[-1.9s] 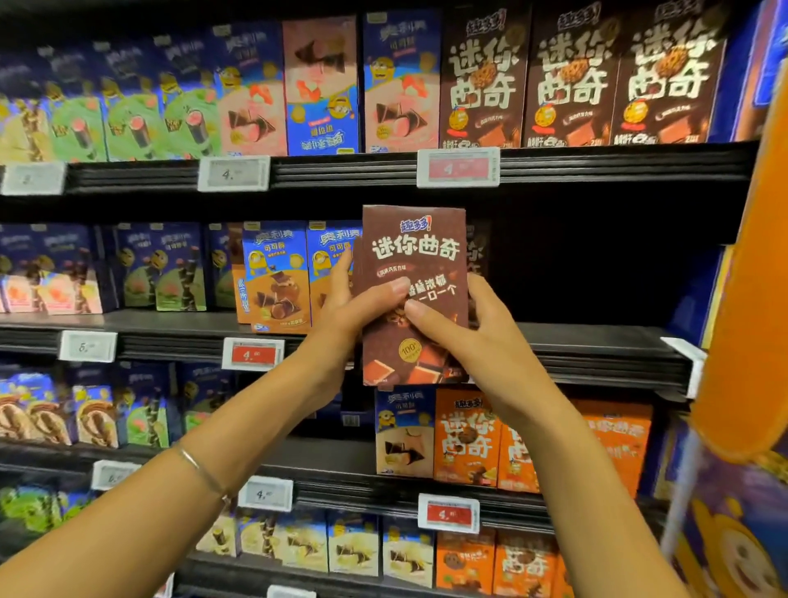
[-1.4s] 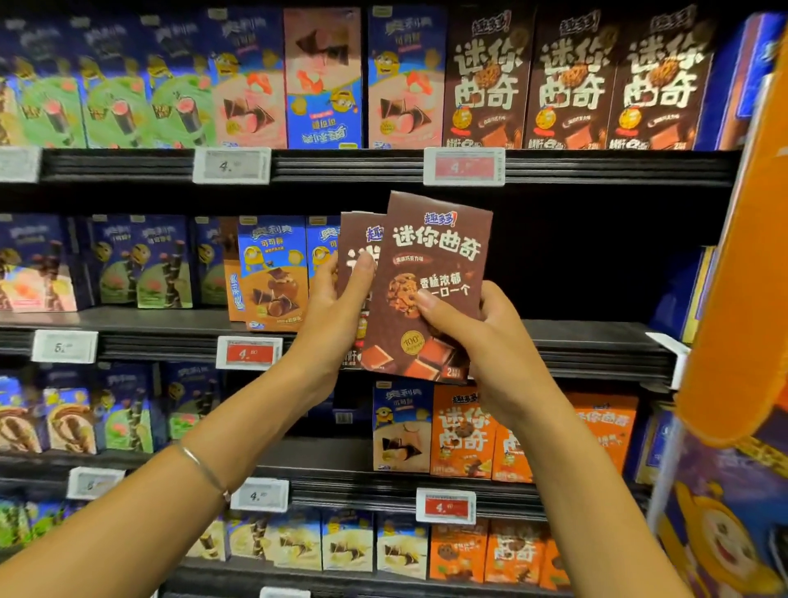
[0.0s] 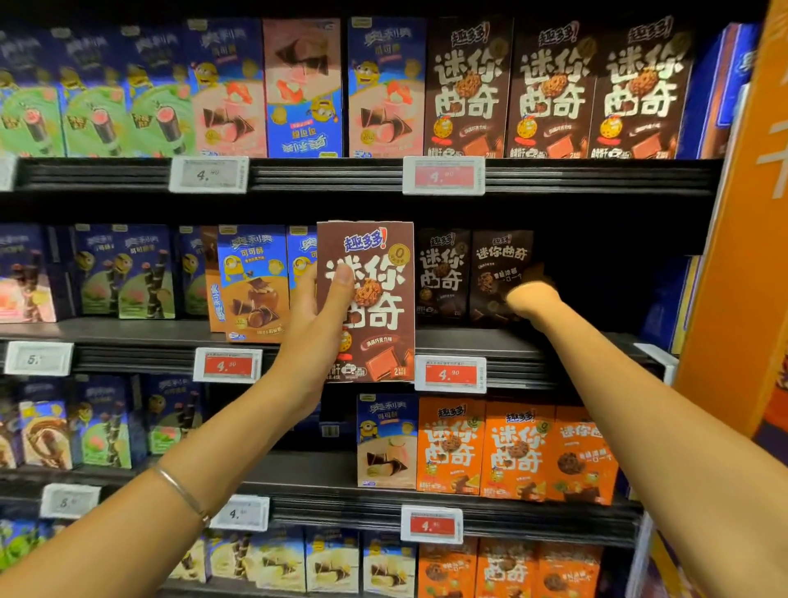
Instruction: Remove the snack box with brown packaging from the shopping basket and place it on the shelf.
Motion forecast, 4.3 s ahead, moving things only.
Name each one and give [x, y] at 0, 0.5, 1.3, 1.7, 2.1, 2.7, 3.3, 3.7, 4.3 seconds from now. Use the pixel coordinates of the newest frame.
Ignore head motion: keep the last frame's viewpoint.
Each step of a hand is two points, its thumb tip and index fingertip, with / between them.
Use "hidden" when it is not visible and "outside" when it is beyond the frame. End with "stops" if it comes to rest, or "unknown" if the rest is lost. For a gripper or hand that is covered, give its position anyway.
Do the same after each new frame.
brown mini cookie box: [367, 302] [377, 307] [390, 311] [424, 287] [550, 277] [553, 276] [542, 273] stops
brown mini cookie box: hidden hidden hidden [368, 233] [399, 284] [429, 289] [423, 292] [438, 286] [470, 282]
left hand: [347, 268]/[346, 258] [358, 275]/[354, 264] [365, 281]/[347, 257] [364, 237]/[372, 236] [385, 270]/[369, 247] [414, 272]/[396, 250] [409, 272]/[390, 252] [422, 269]/[401, 251] [484, 281]/[458, 248]
right hand: [511, 296]/[532, 267] [483, 292]/[517, 262] [439, 276]/[428, 290] [427, 305]/[436, 281] [551, 290]/[553, 277] [568, 295]/[574, 295] [538, 280]/[560, 264] [544, 245]/[547, 253] [476, 286]/[486, 289]

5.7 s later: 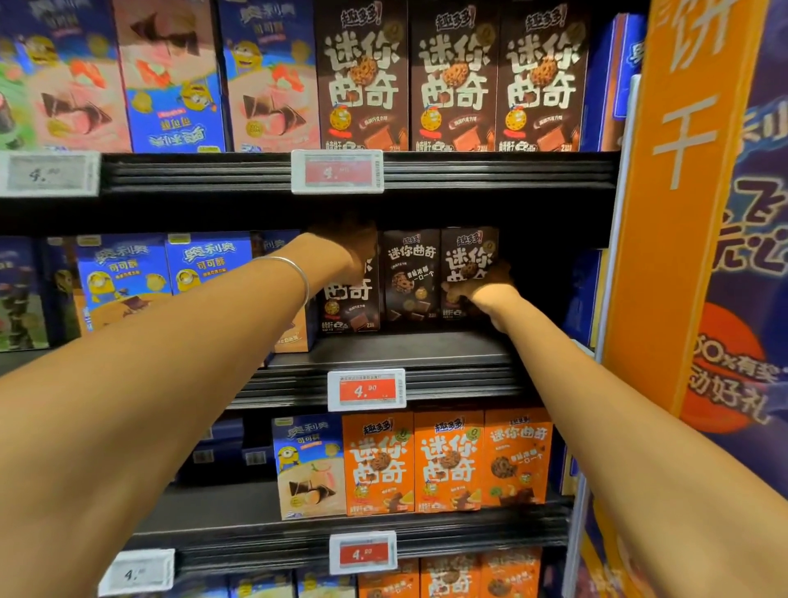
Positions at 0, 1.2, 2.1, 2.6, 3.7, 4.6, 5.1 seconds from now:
brown mini cookie box: [351, 284] [351, 284] [342, 311] hidden hidden hidden hidden
left hand: [355, 278]/[360, 246] [357, 276]/[364, 239] [240, 485]/[245, 439] outside outside outside outside
right hand: [441, 287]/[478, 264] [443, 284]/[470, 269] [428, 443]/[423, 408] outside outside outside outside

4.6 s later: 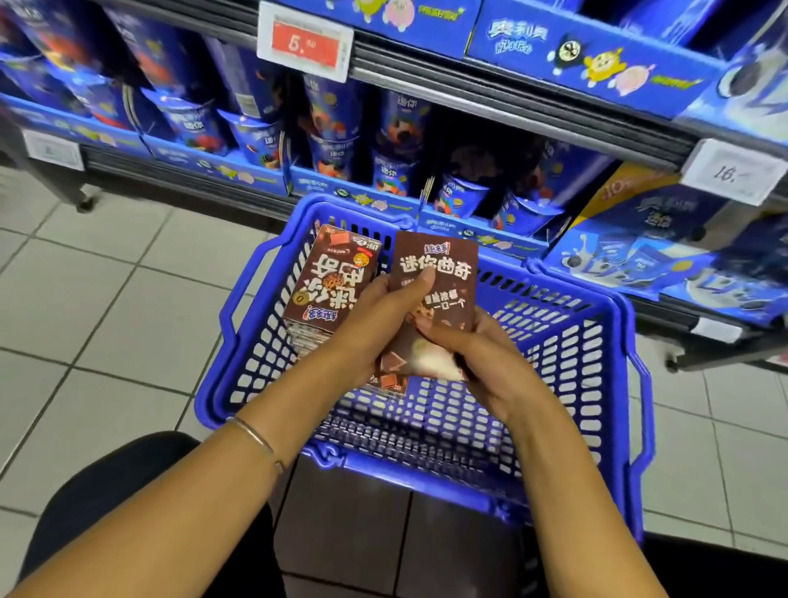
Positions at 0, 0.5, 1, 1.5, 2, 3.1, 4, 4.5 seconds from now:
brown mini cookie box: [431, 302] [378, 280] [368, 274] [386, 277] [402, 289] [349, 233] [362, 244] [360, 247]
brown mini cookie box: [389, 382] [389, 382] [383, 370] [468, 343] [451, 309] [380, 269] [394, 279] [390, 286]
brown mini cookie box: hidden hidden hidden [372, 371] [372, 371] [372, 371] [371, 374] [470, 332]
left hand: [431, 272]/[433, 284] [375, 248]/[373, 252] [363, 243]/[370, 251] [385, 243]/[386, 255] [411, 239]/[388, 248] [391, 239]/[372, 242] [408, 253]/[389, 253] [407, 253]/[375, 249]
right hand: [416, 324]/[419, 306] [386, 344]/[395, 352] [384, 354]/[399, 359] [472, 340]/[466, 341] [459, 305]/[458, 300] [397, 352]/[402, 363] [385, 355]/[399, 357] [503, 330]/[496, 331]

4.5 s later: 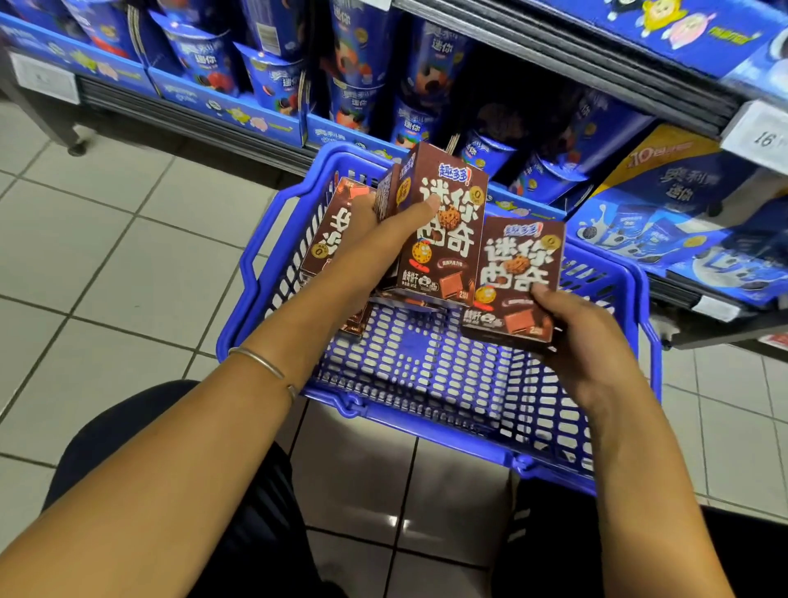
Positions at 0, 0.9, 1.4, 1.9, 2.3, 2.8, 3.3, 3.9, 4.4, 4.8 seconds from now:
brown mini cookie box: [388, 197] [408, 294] [401, 290] [365, 257] [371, 259] [362, 260] [423, 279] [508, 237] [750, 122] hidden
brown mini cookie box: [440, 226] [430, 280] [411, 273] [367, 229] [372, 230] [361, 230] [427, 253] [524, 188] outside hidden
brown mini cookie box: [515, 279] [472, 199] [435, 181] [343, 127] [344, 125] [331, 128] [439, 151] outside hidden hidden
brown mini cookie box: [336, 228] [336, 228] [336, 228] [336, 228] [336, 228] [377, 288] [486, 260] [700, 191] outside hidden
left hand: [441, 204]/[400, 203] [421, 165]/[436, 186] [426, 182]/[406, 185] [340, 144]/[369, 151] [340, 138]/[367, 148] [327, 144]/[355, 152] [398, 169]/[427, 179] [499, 54]/[495, 92] outside unknown
right hand: [528, 289]/[519, 291] [482, 224]/[440, 223] [447, 202]/[419, 200] [410, 243]/[404, 252] [362, 248]/[378, 259] [388, 273]/[398, 271] [464, 278]/[464, 270] [532, 248]/[499, 240] [641, 216]/[585, 220] unknown

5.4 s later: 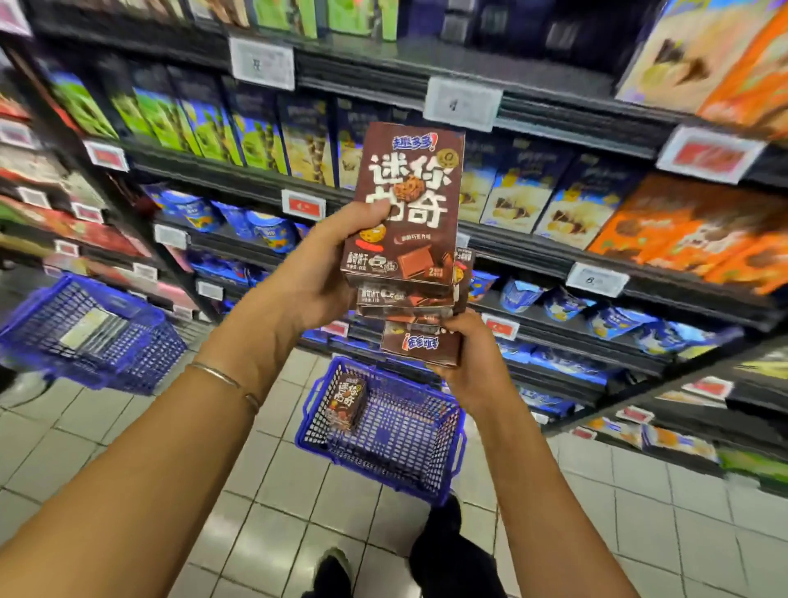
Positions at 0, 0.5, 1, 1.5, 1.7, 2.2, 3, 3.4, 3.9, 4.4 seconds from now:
brown mini cookie box: [403, 313] [478, 180] outside hidden outside outside outside outside outside outside
brown mini cookie box: [405, 297] [486, 123] outside hidden hidden outside outside outside outside outside
brown mini cookie box: [405, 203] outside hidden hidden hidden hidden hidden hidden hidden outside
brown mini cookie box: [426, 328] [507, 199] outside outside outside outside outside outside outside outside
left hand: [388, 211]/[415, 220] outside unknown
right hand: [439, 323]/[437, 308] [526, 189]/[515, 182] outside outside outside outside outside unknown

